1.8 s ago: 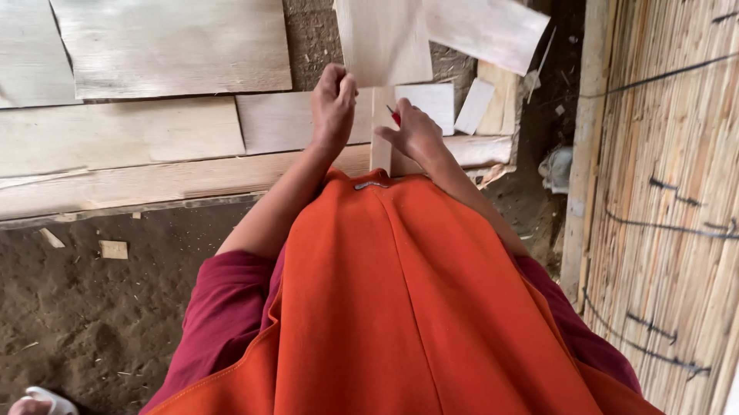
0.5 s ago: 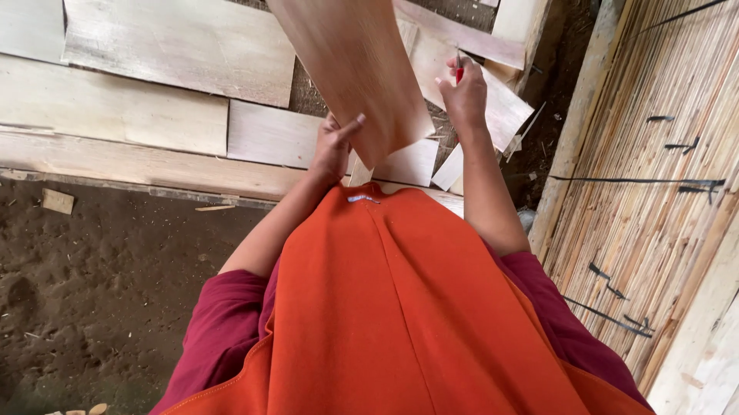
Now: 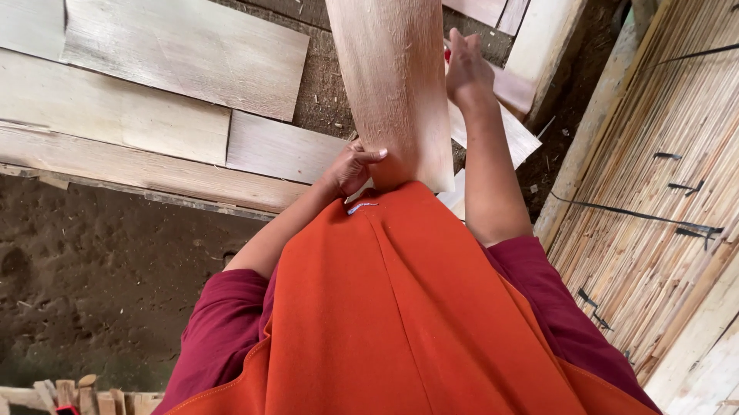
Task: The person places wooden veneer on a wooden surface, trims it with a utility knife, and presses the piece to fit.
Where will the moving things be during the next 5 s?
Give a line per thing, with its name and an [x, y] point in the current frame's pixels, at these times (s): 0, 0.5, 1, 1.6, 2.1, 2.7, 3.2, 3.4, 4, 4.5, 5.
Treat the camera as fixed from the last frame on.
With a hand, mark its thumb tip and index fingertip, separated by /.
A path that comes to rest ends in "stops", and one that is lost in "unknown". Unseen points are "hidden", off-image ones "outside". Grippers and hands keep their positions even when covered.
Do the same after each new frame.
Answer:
red utility knife: [448, 54] [495, 41] [573, 56] [484, 81] [542, 118] [485, 151] [483, 152] [532, 141] [525, 97] [429, 149] [392, 131]
long wide veneer sheet: [390, 63] [376, 75] [375, 73] [408, 75] [493, 80] [510, 106] [461, 104] [469, 117] [446, 109] [405, 91] [346, 98]
pinkish veneer offcuts: [485, 110] [503, 104] [500, 28] hidden hidden hidden hidden hidden hidden hidden hidden
wooden straightedge strip: [375, 204] [375, 204] [375, 204] [375, 204] [375, 204] [375, 204] [375, 204] [375, 204] [375, 204] [375, 204] [374, 176]
left hand: [387, 155]/[384, 141] [382, 163]/[387, 149] [381, 158]/[342, 162] [378, 146]/[381, 120] [346, 131]/[349, 124] [376, 139]/[368, 130] [332, 112]/[339, 110] [298, 105]/[339, 91] [400, 102]/[399, 97] [390, 91]/[391, 100] [350, 106]/[356, 111]
right hand: [461, 65]/[454, 42] [489, 73]/[494, 62] [607, 5]/outside [464, 47]/[469, 42] [557, 80]/[558, 86] [506, 121]/[503, 125] [510, 120]/[499, 122] [564, 107]/[563, 100] [493, 86]/[507, 82] [409, 149]/[410, 146] [381, 133]/[401, 126]

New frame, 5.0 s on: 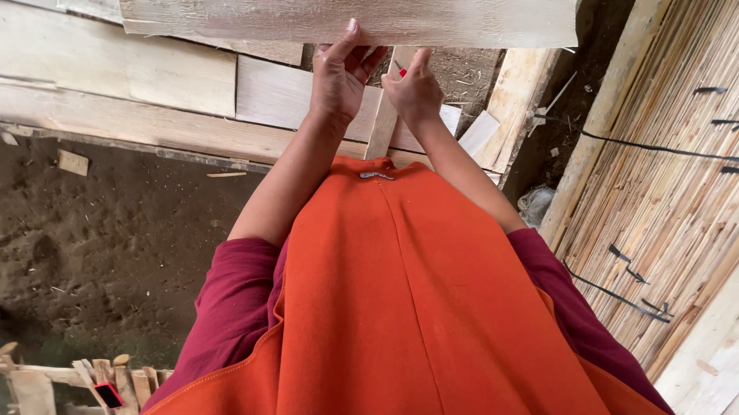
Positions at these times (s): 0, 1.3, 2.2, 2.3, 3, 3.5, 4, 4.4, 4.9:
red utility knife: [403, 71] [451, 117] [482, 126] [481, 124] [472, 137] [494, 129] [494, 138] [491, 136] [484, 131]
long wide veneer sheet: [352, 17] [371, 36] [481, 68] [480, 66] [474, 61] [467, 70] stops
wooden straightedge strip: [387, 110] [350, 122] stops
left hand: [358, 28]/[364, 36] [378, 44]/[382, 49] [426, 98]/[431, 79] [420, 100]/[434, 55] [415, 82]/[426, 46] [430, 88]/[439, 45] [436, 139]/[454, 118] [437, 143]/[463, 121] [440, 153]/[459, 120]
right hand: [391, 75]/[412, 65] [439, 89]/[449, 75] [501, 90]/[504, 95] [500, 89]/[503, 94] [477, 112]/[479, 115] [477, 128]/[496, 121] [466, 141]/[502, 119] [467, 145]/[495, 111] [471, 152]/[484, 109]

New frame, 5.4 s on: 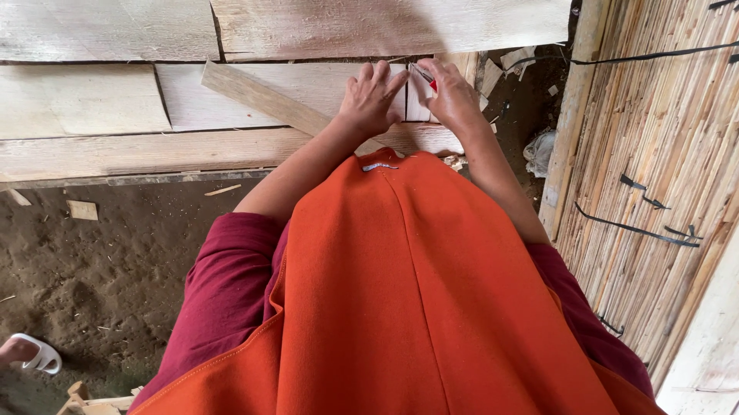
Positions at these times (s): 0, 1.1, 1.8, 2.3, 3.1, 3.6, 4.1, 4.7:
red utility knife: [432, 82] [438, 87] [448, 82] [450, 71] [450, 72] [456, 75] [394, 8] [393, 6]
long wide veneer sheet: [393, 20] [393, 20] [393, 3] outside [407, 6] stops
left hand: [398, 118]/[405, 73] [407, 110]/[407, 62] [344, 28]/outside [341, 29]/outside [343, 27]/outside [343, 27]/outside [338, 31]/outside [337, 42]/[367, 1]
right hand: [414, 90]/[418, 64] [420, 102]/[428, 65] [446, 49]/[462, 50] [446, 48]/[466, 50] [448, 51]/[466, 48] [453, 50]/[468, 53] [374, 23]/outside [363, 14]/outside

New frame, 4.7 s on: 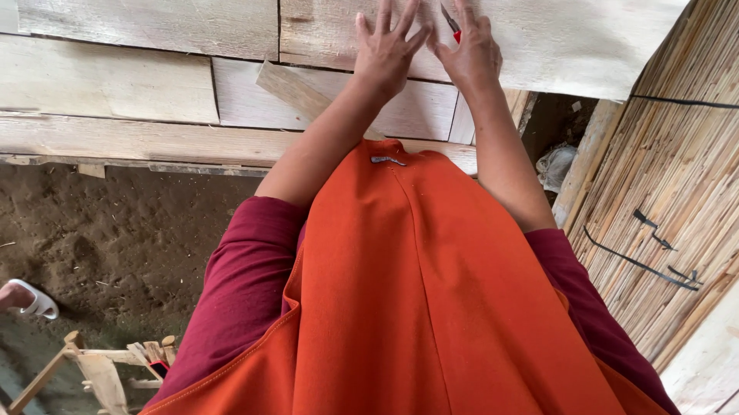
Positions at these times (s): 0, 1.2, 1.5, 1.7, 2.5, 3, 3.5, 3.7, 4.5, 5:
red utility knife: [456, 33] [514, 167] [524, 123] [495, 104] [486, 99] [487, 100] [499, 100] [497, 117] [525, 85] [509, 22]
wooden straightedge strip: [329, 113] [469, 138] [517, 78] [483, 48] [481, 35] [479, 38] [479, 59] [475, 70] [476, 66] [477, 38]
left hand: [394, 61]/[431, 24] [420, 26]/[428, 12] [448, 55]/[436, 22] [450, 47]/[439, 26] [455, 44]/[502, 6] [453, 35]/[502, 5] [484, 61]/[498, 3] [484, 69]/outside [482, 76]/outside [475, 78]/outside
right hand: [425, 36]/outside [493, 191]/[501, 173] [497, 127]/[542, 78] [466, 95]/[512, 49] [464, 89]/[504, 45] [467, 90]/[503, 47] [493, 92]/[509, 69] [484, 116]/[493, 112] [525, 72]/[528, 69] [503, 10]/[515, 10]

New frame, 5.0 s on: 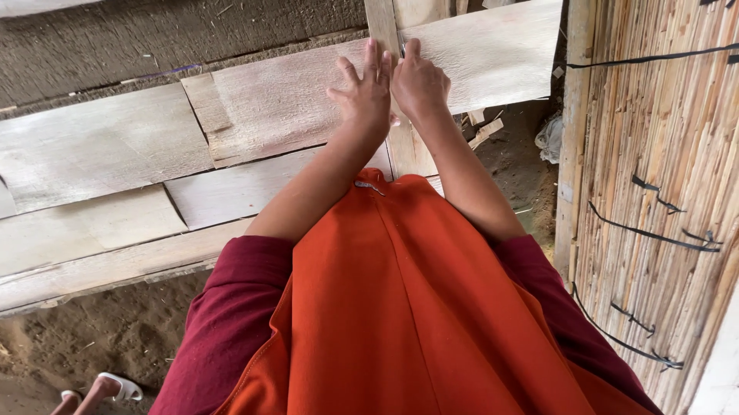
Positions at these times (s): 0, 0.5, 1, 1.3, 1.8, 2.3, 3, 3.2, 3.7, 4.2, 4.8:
red utility knife: [408, 63] [421, 134] [416, 134] [421, 128] [417, 98] [420, 120] [424, 148] [422, 107] [423, 100] [419, 113] [425, 128]
left hand: [395, 121]/[386, 52] [374, 117]/[385, 52] [400, 119]/[385, 49] [393, 121]/[385, 48] [388, 117]/[387, 50] [379, 116]/[384, 52] [385, 120]/[384, 48] [370, 117]/[383, 50] [364, 115]/[386, 52] [367, 105]/[386, 53] [366, 105]/[392, 50]
right hand: [396, 57]/[410, 50] [410, 90]/[408, 85] [421, 149]/[419, 135] [420, 139]/[425, 138] [398, 53]/[409, 48] [407, 82]/[407, 70] [419, 135]/[422, 131] [415, 81]/[420, 78] [389, 49]/[408, 44] [402, 73]/[407, 74] [418, 102]/[419, 99]

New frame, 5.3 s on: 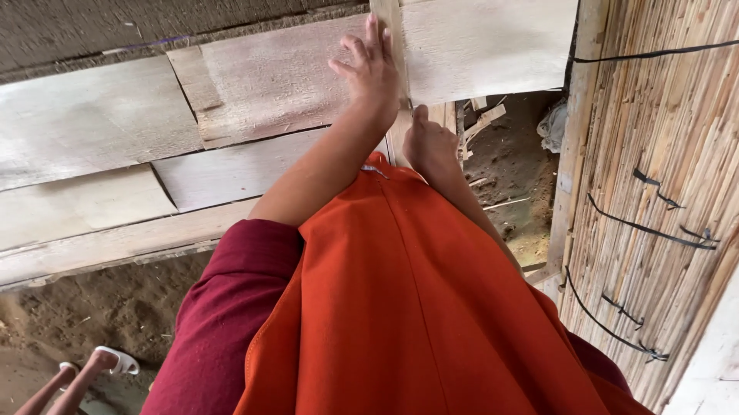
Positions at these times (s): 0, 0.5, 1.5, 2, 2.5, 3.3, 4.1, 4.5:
red utility knife: [415, 120] [478, 133] [441, 96] [411, 85] hidden hidden [446, 142] [466, 138]
wooden straightedge strip: [395, 69] [396, 73] [397, 72] [394, 70] [390, 65] [392, 66] [397, 79] [399, 84]
left hand: [373, 91]/[385, 30] [395, 108]/[387, 27] [377, 103]/[397, 29] [361, 95]/[405, 35] [359, 89]/[403, 36] [357, 85]/[404, 34] [376, 102]/[388, 29] [392, 114]/[388, 30]
right hand: [420, 136]/[421, 118] [486, 104]/[501, 107] [440, 95]/[438, 94] [412, 93]/[412, 91] [406, 106]/[404, 92] [420, 142]/[418, 127] [447, 118]/[456, 111] [472, 110]/[489, 104]

